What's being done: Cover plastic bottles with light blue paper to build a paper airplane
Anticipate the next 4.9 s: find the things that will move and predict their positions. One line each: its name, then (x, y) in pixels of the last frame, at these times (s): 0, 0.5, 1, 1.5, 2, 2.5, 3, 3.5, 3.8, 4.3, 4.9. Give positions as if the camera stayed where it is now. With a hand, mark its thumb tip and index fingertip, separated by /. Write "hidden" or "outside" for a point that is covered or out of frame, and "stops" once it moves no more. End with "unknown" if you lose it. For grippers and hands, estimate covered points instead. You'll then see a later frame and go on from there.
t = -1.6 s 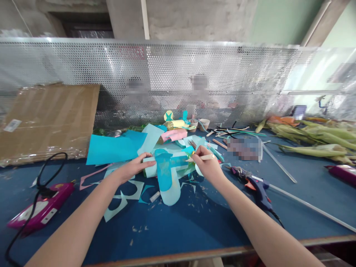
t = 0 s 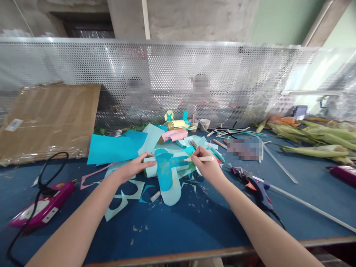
blue paper-covered bottle airplane: (167, 164) (167, 164) (162, 144) (168, 146) (141, 137) (128, 133) (124, 123) (122, 129) (125, 123) stops
cream marker pen: (201, 159) (215, 152) (201, 155) (203, 155) (206, 156) (202, 156) (199, 157) (194, 161) (193, 161) (189, 169) (184, 168)
left hand: (156, 161)/(155, 156) (156, 159)/(154, 156) (154, 150)/(151, 148) (169, 167)/(156, 147) unknown
right hand: (193, 156)/(197, 160) (204, 143)/(207, 149) (190, 151)/(193, 151) (191, 152)/(198, 150) (194, 148)/(199, 151) (191, 150)/(196, 152) (189, 153)/(193, 152) (183, 159)/(188, 157) (184, 160)/(187, 157) (184, 168)/(182, 163) (187, 169)/(184, 165)

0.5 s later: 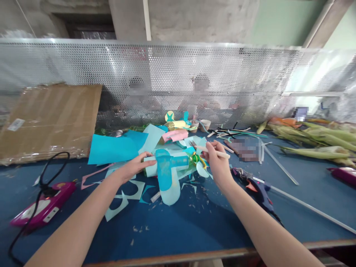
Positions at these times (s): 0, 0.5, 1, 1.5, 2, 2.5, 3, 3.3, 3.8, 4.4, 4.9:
blue paper-covered bottle airplane: (168, 164) (164, 146) (171, 148) (144, 139) (130, 134) (126, 124) (123, 130) (126, 126) stops
cream marker pen: (216, 153) (201, 156) (204, 156) (206, 156) (203, 156) (200, 157) (194, 161) (194, 162) (190, 170) (184, 169) (185, 167)
pink paper-covered bottle: (175, 136) (175, 136) (175, 136) (175, 136) (175, 136) (175, 136) (175, 136) (175, 136) (175, 136) (176, 134) (167, 104)
left hand: (157, 160)/(155, 157) (155, 150)/(151, 148) (169, 168)/(157, 147) unknown
right hand: (205, 143)/(208, 149) (190, 152)/(193, 151) (191, 152)/(198, 150) (195, 148)/(200, 151) (191, 151)/(196, 152) (190, 153)/(194, 152) (184, 159)/(188, 157) (184, 160)/(188, 158) (184, 168)/(182, 164) (187, 170)/(184, 165) (187, 167)/(185, 164)

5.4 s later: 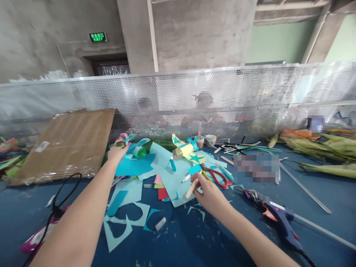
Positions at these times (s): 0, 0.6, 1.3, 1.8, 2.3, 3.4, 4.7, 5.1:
cream marker pen: (192, 188) (190, 191) (190, 190) (191, 190) (192, 189) (202, 173) (229, 159) hidden
pink paper-covered bottle: (122, 140) (111, 148) stops
bare green plastic bottle: (161, 144) (161, 144) (161, 144) (161, 146) (157, 135) (173, 164) (176, 168) (174, 174)
left hand: (131, 144)/(122, 140) (171, 151)/(169, 147) (166, 152)/(166, 148) (169, 154)/(169, 150) (142, 127)/(144, 127) (147, 165)/(151, 165) (154, 166)/(151, 166) (154, 164)/(155, 168)
right hand: (195, 188)/(192, 184) (195, 191)/(191, 186) (195, 190)/(190, 184) (195, 191)/(191, 186) (197, 188)/(191, 183) (204, 178)/(201, 175) (226, 162)/(229, 161) (218, 162)/(219, 162)

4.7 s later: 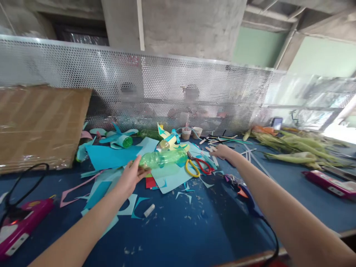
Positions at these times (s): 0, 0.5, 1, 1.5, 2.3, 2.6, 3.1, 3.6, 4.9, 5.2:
bare green plastic bottle: (165, 158) (164, 163) (161, 162) (165, 157) (165, 161) (167, 165) (185, 151) (189, 154) (196, 143) (197, 142)
scissors with red and yellow handles: (196, 165) (196, 165) (195, 164) (249, 173) (256, 179) (260, 185) stops
light blue paper sheet: (171, 175) (171, 175) (171, 175) (171, 175) (171, 175) (171, 175) (171, 175) (172, 175) (185, 165) (182, 180)
left hand: (141, 156)/(137, 156) (141, 155)/(141, 159) (137, 156)/(137, 158) (142, 156)/(143, 158) (142, 157)/(143, 159) (146, 158)/(144, 160) (156, 162)/(153, 159) (159, 187)/(157, 186) (172, 178)/(171, 184) (180, 178)/(175, 173)
right hand: (209, 153)/(212, 152) (203, 153)/(203, 152) (194, 169)/(200, 171) (247, 176)/(248, 177) (261, 183)/(250, 177) (259, 184)/(253, 180) (192, 166)/(196, 152) (194, 167)/(200, 156) (203, 157)/(209, 147) (203, 156)/(210, 147)

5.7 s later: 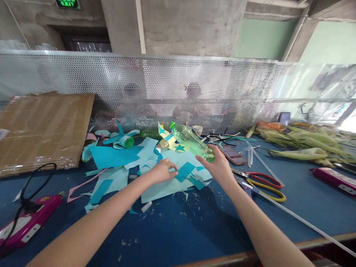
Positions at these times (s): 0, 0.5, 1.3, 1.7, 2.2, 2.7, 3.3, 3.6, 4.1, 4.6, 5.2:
bare green plastic bottle: (192, 142) (192, 144) (203, 132) (220, 121) (196, 136) (192, 154) (196, 141) stops
light blue paper sheet: (172, 177) (174, 174) (178, 150) (174, 130) (179, 178) (168, 186) (166, 189) (171, 190) (173, 176) (168, 166) (182, 166)
left hand: (177, 174)/(178, 173) (177, 197)/(169, 169) (163, 140)/(163, 144) (163, 112)/(167, 114) (153, 193)/(167, 188) (137, 204)/(152, 201) (130, 207)/(147, 200) (135, 205)/(152, 197) (160, 211)/(168, 196) (153, 185)/(152, 176) (175, 216)/(181, 188)
right hand: (197, 155)/(205, 147) (197, 157)/(203, 147) (206, 149)/(217, 139) (217, 144)/(234, 134) (202, 152)/(211, 142) (198, 163)/(201, 149) (183, 163)/(184, 159) (181, 170)/(180, 164) (194, 148)/(190, 146) (197, 144)/(195, 143) (212, 176)/(215, 167)

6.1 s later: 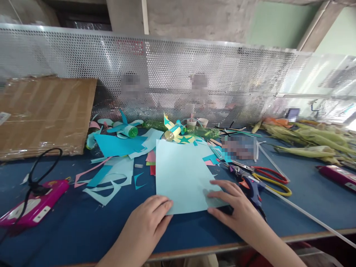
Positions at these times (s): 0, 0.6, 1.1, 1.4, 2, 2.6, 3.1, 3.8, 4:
left hand: (168, 210)/(175, 204) (164, 207)/(165, 190) (161, 196)/(166, 188) (163, 197)/(163, 183) (161, 194)/(162, 180) (164, 193)/(163, 183) (163, 199)/(158, 176) (163, 196)/(162, 179) (163, 196)/(163, 181)
right hand: (210, 205)/(207, 197) (213, 193)/(218, 190) (222, 194)/(220, 185) (223, 193)/(224, 185) (218, 187)/(222, 187) (216, 184)/(222, 187) (217, 184)/(221, 192) (218, 183)/(223, 192) (220, 185)/(223, 191)

